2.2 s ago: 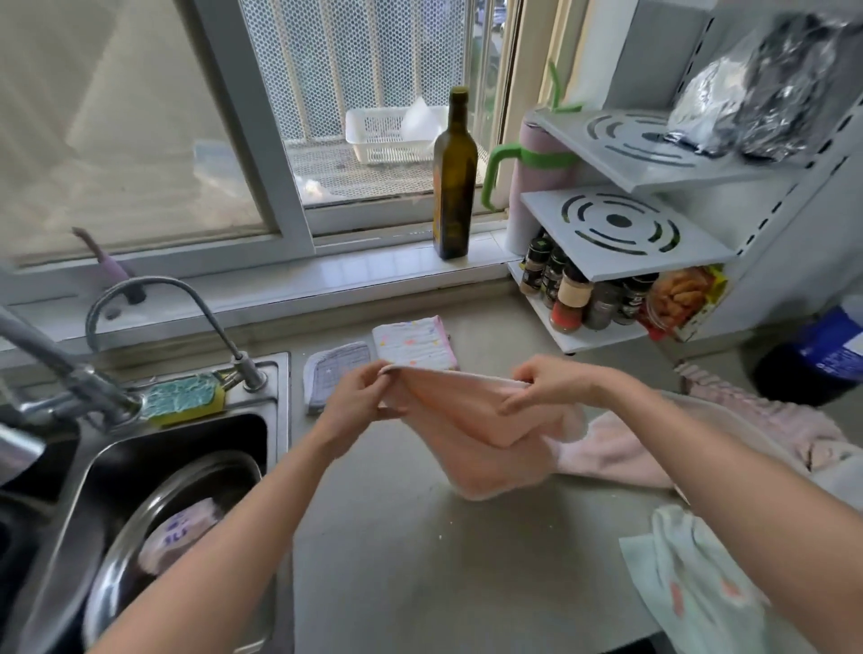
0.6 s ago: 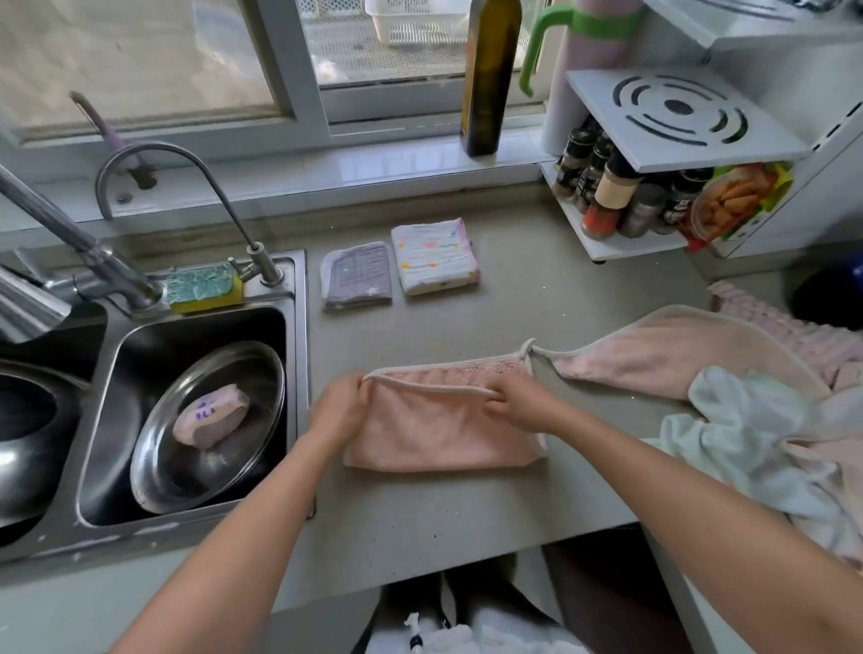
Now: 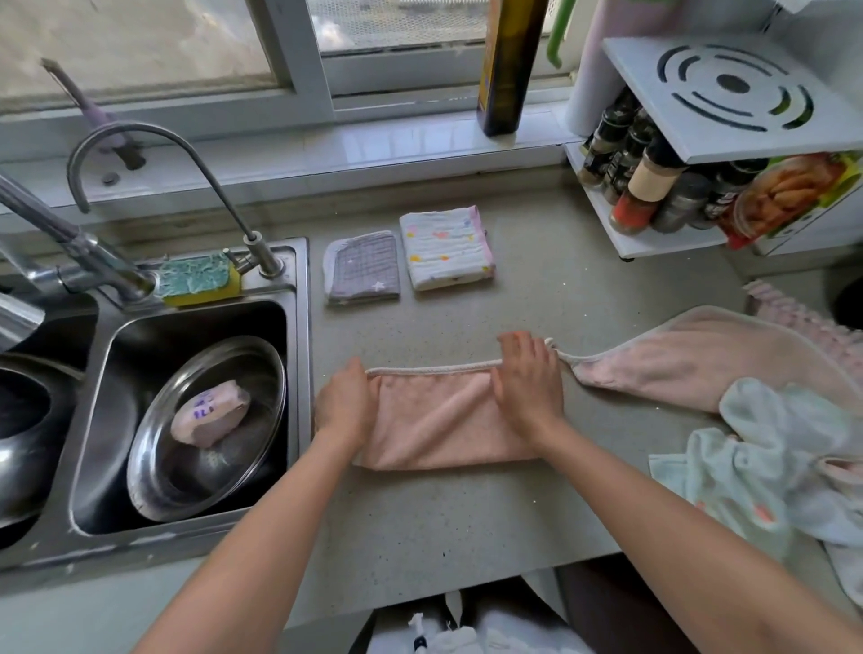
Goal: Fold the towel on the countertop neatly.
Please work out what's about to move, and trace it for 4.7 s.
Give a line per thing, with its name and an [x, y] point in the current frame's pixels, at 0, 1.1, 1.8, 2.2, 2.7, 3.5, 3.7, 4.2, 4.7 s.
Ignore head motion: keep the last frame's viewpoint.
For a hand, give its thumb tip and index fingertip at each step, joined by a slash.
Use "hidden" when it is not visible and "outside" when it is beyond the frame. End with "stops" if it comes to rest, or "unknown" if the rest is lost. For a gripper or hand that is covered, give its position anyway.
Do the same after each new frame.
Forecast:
pink towel with white trim: [445, 418] [452, 411] [462, 410] [463, 409] [510, 403] [463, 390] [459, 392] [457, 403] [465, 368]
left hand: [373, 371]/[358, 375] [371, 354]/[364, 368] [442, 391]/[444, 360] [463, 414]/[449, 366] [523, 418]/[506, 366] [369, 361]/[405, 384] [367, 362]/[408, 383] [428, 386]/[416, 396] [439, 353]/[444, 350]
right hand: [500, 375]/[505, 351] [459, 394]/[473, 354] [524, 377]/[565, 367] [521, 373]/[546, 379] [591, 364]/[600, 374] [413, 378]/[416, 385] [405, 395]/[406, 392] [491, 379]/[500, 345] [506, 373]/[508, 365]

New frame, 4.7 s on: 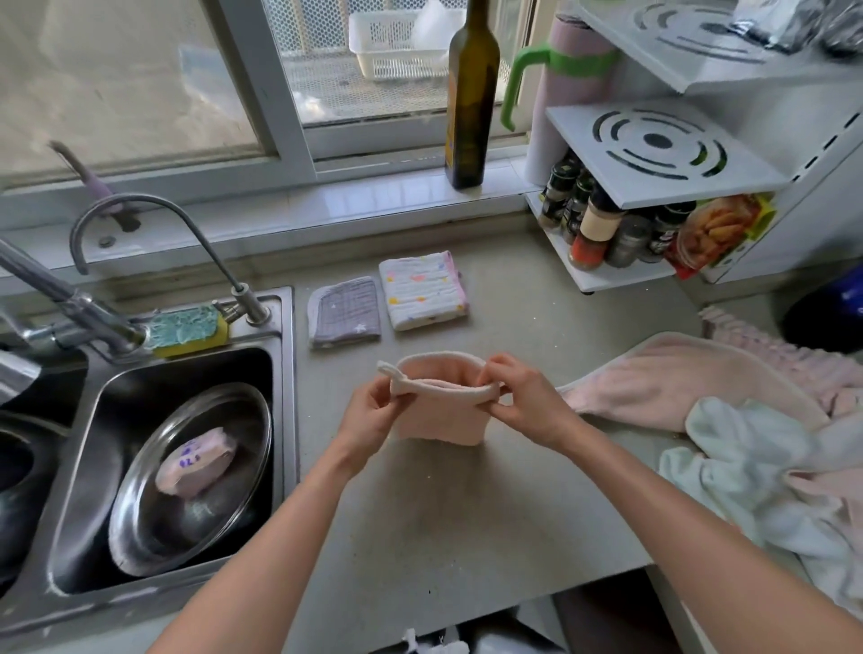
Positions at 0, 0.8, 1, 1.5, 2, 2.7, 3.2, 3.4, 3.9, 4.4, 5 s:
pink towel with white trim: [442, 401] [434, 379] [431, 378] [399, 390] [349, 380] [345, 388] stops
pink towel with white trim: [674, 382] [674, 382] [674, 382] [674, 382] [674, 382] [674, 382] [674, 382] [694, 381] [700, 388] [580, 363] [510, 281]
left hand: [415, 387]/[421, 384] [394, 396]/[411, 390] [387, 397]/[403, 395] [355, 358]/[338, 331] [310, 372]/[317, 341] [334, 396]/[325, 359] [426, 378]/[426, 364] [527, 381]/[525, 369] [594, 411]/[599, 412] [547, 313]/[534, 323] [450, 212]/[448, 217]
right hand: [480, 403]/[480, 395] [465, 403]/[456, 353] [485, 381]/[452, 360] [424, 377]/[418, 353] [383, 373]/[367, 340] [354, 384]/[366, 346] [488, 368]/[475, 359] [610, 370]/[595, 355] [653, 374]/[614, 358] [605, 333]/[625, 331] [621, 237]/[603, 219]

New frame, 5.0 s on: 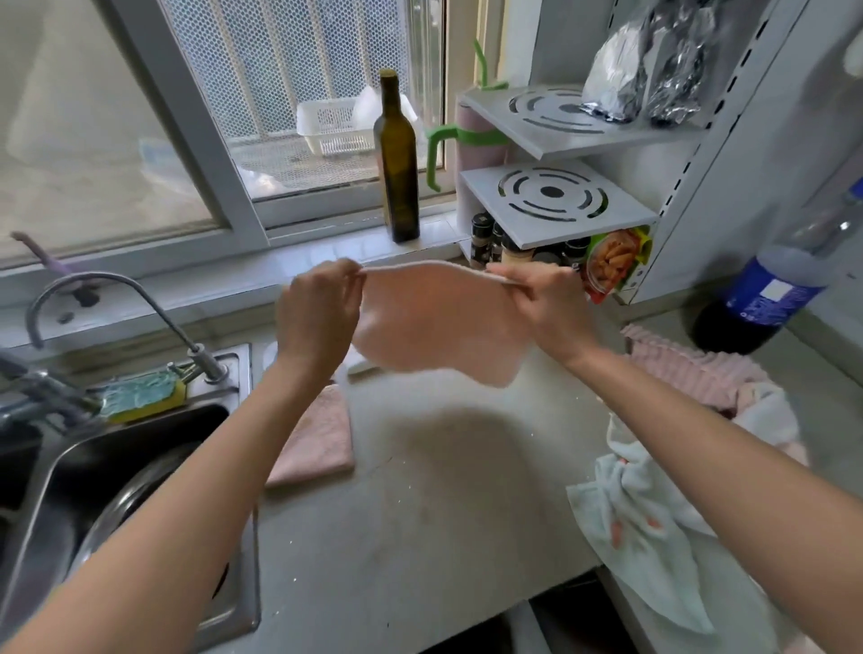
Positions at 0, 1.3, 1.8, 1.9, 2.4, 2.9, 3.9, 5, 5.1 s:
pink towel with white trim: [438, 321] [458, 449] [456, 457] [456, 441] [455, 477] [452, 465] [453, 461] [463, 456] [466, 456]
left hand: [360, 268]/[361, 272] [424, 448]/[390, 420] [447, 417]/[420, 386] [475, 492]/[469, 441] [412, 506]/[417, 518] [382, 422]/[378, 426] [381, 430]/[375, 436] [430, 416]/[420, 389] [447, 433]/[439, 406]
right hand: [502, 275]/[489, 263] [525, 528]/[505, 516] [527, 531]/[507, 517] [522, 508]/[504, 496] [517, 473]/[525, 487] [506, 407]/[510, 419] [528, 404]/[539, 416] [492, 417]/[496, 395] [458, 438]/[460, 413]

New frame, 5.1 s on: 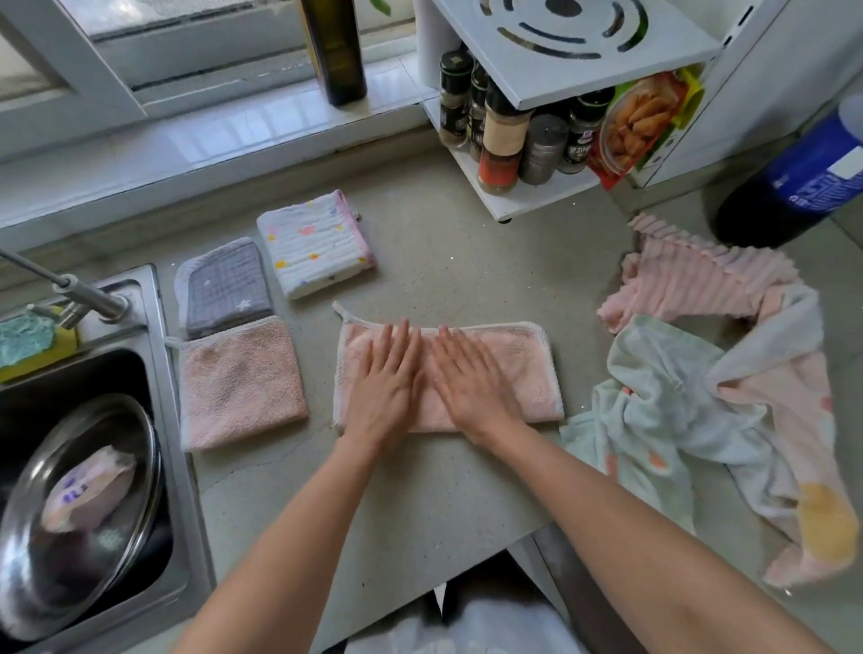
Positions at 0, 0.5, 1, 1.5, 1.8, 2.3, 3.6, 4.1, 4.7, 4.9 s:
pink towel with white trim: [445, 378] [450, 381] [453, 374] [397, 375] [387, 374] [398, 385] [332, 341] [264, 389] [189, 383] [202, 385]
left hand: [422, 368]/[411, 333] [437, 398]/[422, 339] [457, 387]/[436, 342] [302, 344]/[339, 368] [309, 349]/[334, 368] [369, 344]/[338, 363] [290, 312]/[285, 330] [226, 328]/[259, 334] [135, 354]/[120, 345] [157, 357]/[148, 345]
right hand: [436, 373]/[436, 339] [531, 352]/[564, 341] [520, 330]/[534, 334] [358, 368]/[356, 361] [352, 379]/[342, 379] [418, 342]/[419, 341] [420, 343]/[363, 316] [315, 338]/[315, 357] [265, 354]/[227, 325] [259, 356]/[244, 329]

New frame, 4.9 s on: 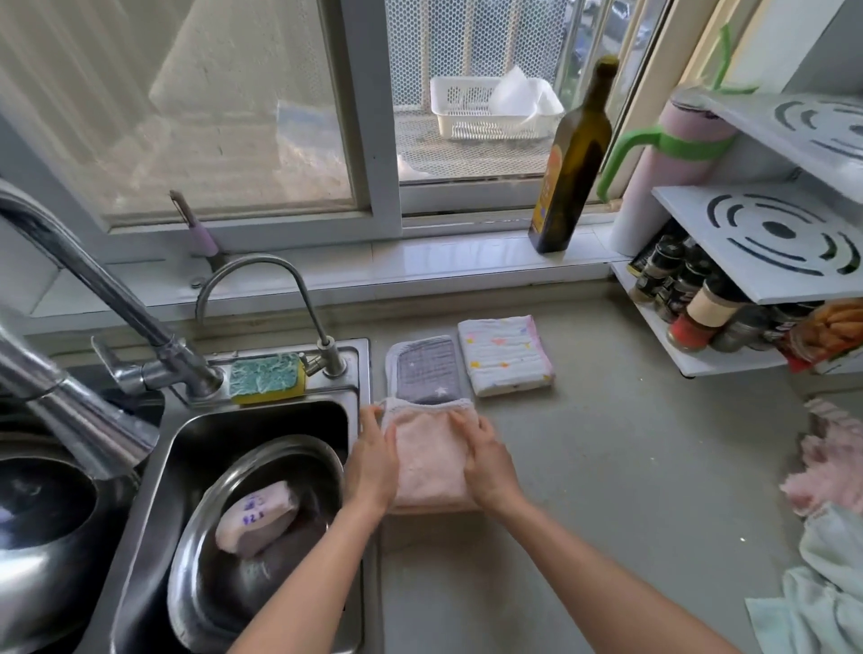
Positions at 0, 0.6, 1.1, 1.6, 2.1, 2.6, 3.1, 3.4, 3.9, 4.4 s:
pink towel with white trim: [429, 456] [430, 462] [456, 472] stops
pale green towel with orange spots: [816, 593] [816, 593] [816, 593] [824, 627] [809, 622] [663, 519] [681, 490] [659, 437] [655, 459] [619, 545]
left hand: [391, 420]/[381, 407] [425, 448]/[413, 427] [468, 445]/[467, 436] [780, 606]/[759, 567] [854, 602]/[846, 596] [665, 467]/[659, 444] [724, 427]/[682, 424] [665, 341]/[664, 349] [725, 409]/[704, 421] [622, 426]/[610, 417]
right hand: [466, 442]/[448, 413] [441, 452]/[454, 409] [536, 456]/[532, 432] outside outside [763, 497]/[717, 453] [706, 373]/[717, 386] [757, 380]/[796, 405] [842, 501]/[857, 521] [780, 479]/[778, 461]

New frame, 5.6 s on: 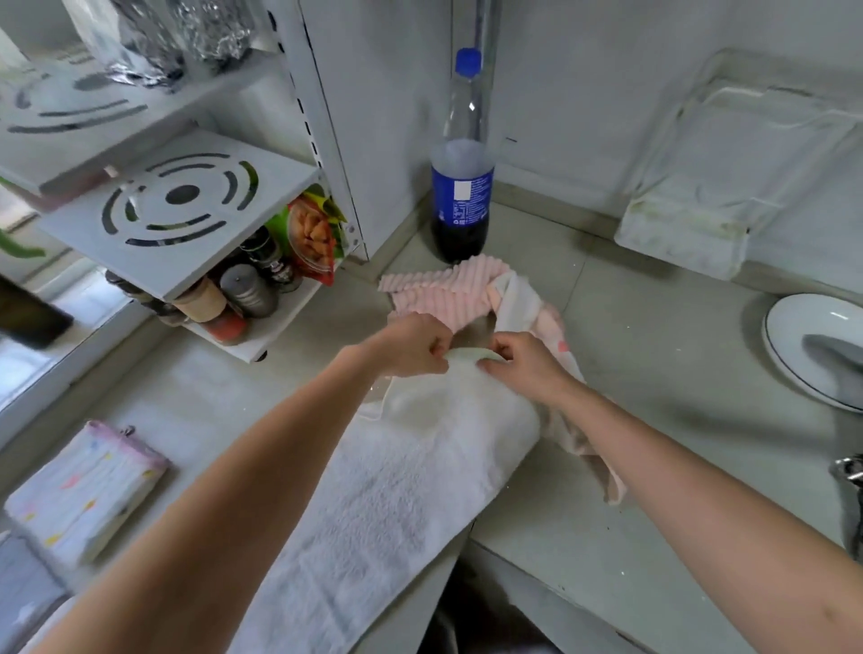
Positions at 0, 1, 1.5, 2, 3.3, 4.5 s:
pale green towel with orange spots: [398, 485] [359, 485] [356, 493] [359, 482] [177, 518] [153, 467]
left hand: [439, 363]/[431, 357] [322, 392]/[328, 384] [261, 505]/[266, 496] [256, 543]/[275, 510] [42, 522]/[42, 513] outside
right hand: [477, 366]/[493, 366] [416, 441]/[415, 446] [344, 585]/[353, 580] outside/[342, 612] [246, 382]/[236, 383] [242, 343]/[220, 335]

